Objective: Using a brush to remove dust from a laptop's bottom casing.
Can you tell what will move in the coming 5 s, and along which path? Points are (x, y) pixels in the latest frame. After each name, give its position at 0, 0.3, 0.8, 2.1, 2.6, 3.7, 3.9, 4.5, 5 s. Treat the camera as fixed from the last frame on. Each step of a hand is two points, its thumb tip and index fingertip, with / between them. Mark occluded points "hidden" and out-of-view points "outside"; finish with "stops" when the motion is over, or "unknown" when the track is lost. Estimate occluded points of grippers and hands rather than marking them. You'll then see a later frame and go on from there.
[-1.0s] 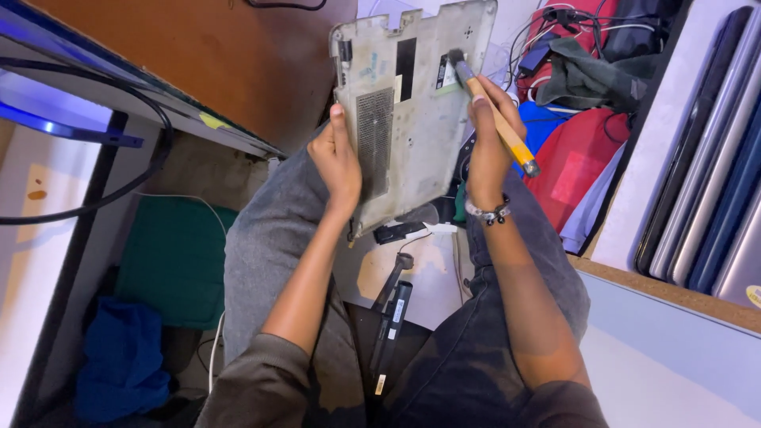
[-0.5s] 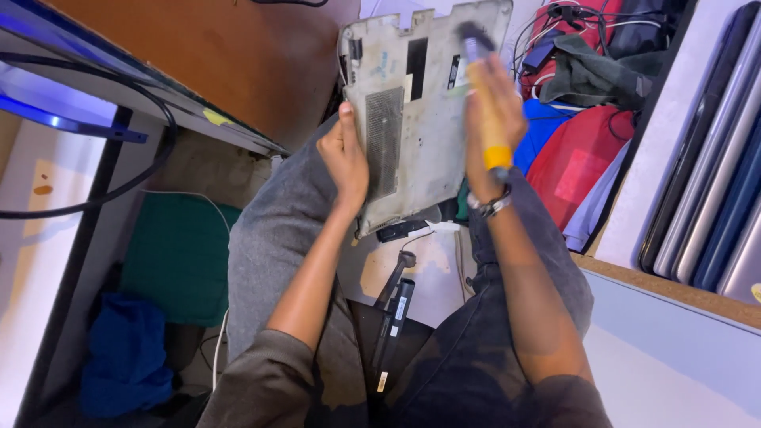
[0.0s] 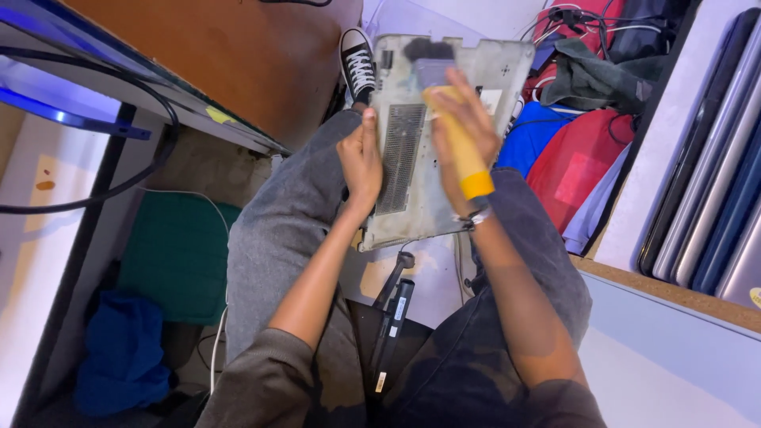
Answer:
gray laptop bottom casing: (438, 143) (440, 143) (443, 156) (436, 161) (438, 163) (430, 158) (423, 148) (417, 136) (412, 128)
yellow-handled brush: (452, 125) (447, 140) (430, 150) (435, 156) (440, 142) (434, 136) (428, 149) (452, 117) (509, 87)
left hand: (369, 115)/(372, 159) (382, 118)/(378, 161) (376, 118)/(380, 158) (374, 111)/(378, 157) (363, 110)/(385, 149) (362, 109)/(366, 152) (351, 110)/(358, 148) (342, 110)/(345, 148) (335, 113)/(338, 147)
right hand: (434, 116)/(428, 97) (424, 123)/(421, 107) (405, 146)/(398, 127) (413, 156)/(397, 140) (424, 136)/(410, 117) (422, 129)/(410, 109) (408, 145)/(396, 124) (439, 117)/(442, 83) (493, 86)/(501, 57)

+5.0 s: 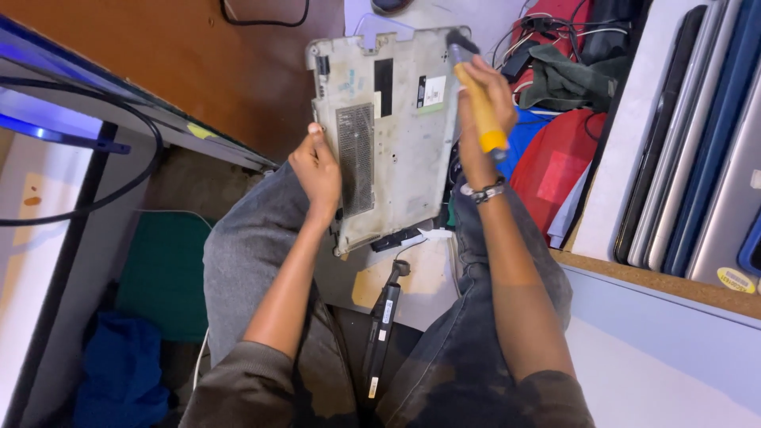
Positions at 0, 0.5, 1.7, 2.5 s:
gray laptop bottom casing: (390, 139) (395, 134) (367, 120) (348, 109)
yellow-handled brush: (478, 95) (488, 90) (434, 131) (371, 183)
left hand: (315, 128)/(321, 160) (319, 129)/(323, 163) (283, 118)/(305, 155) (267, 124)/(294, 155)
right hand: (463, 96)/(467, 68) (473, 87)/(479, 58) (413, 124)/(410, 108) (346, 183)/(341, 161)

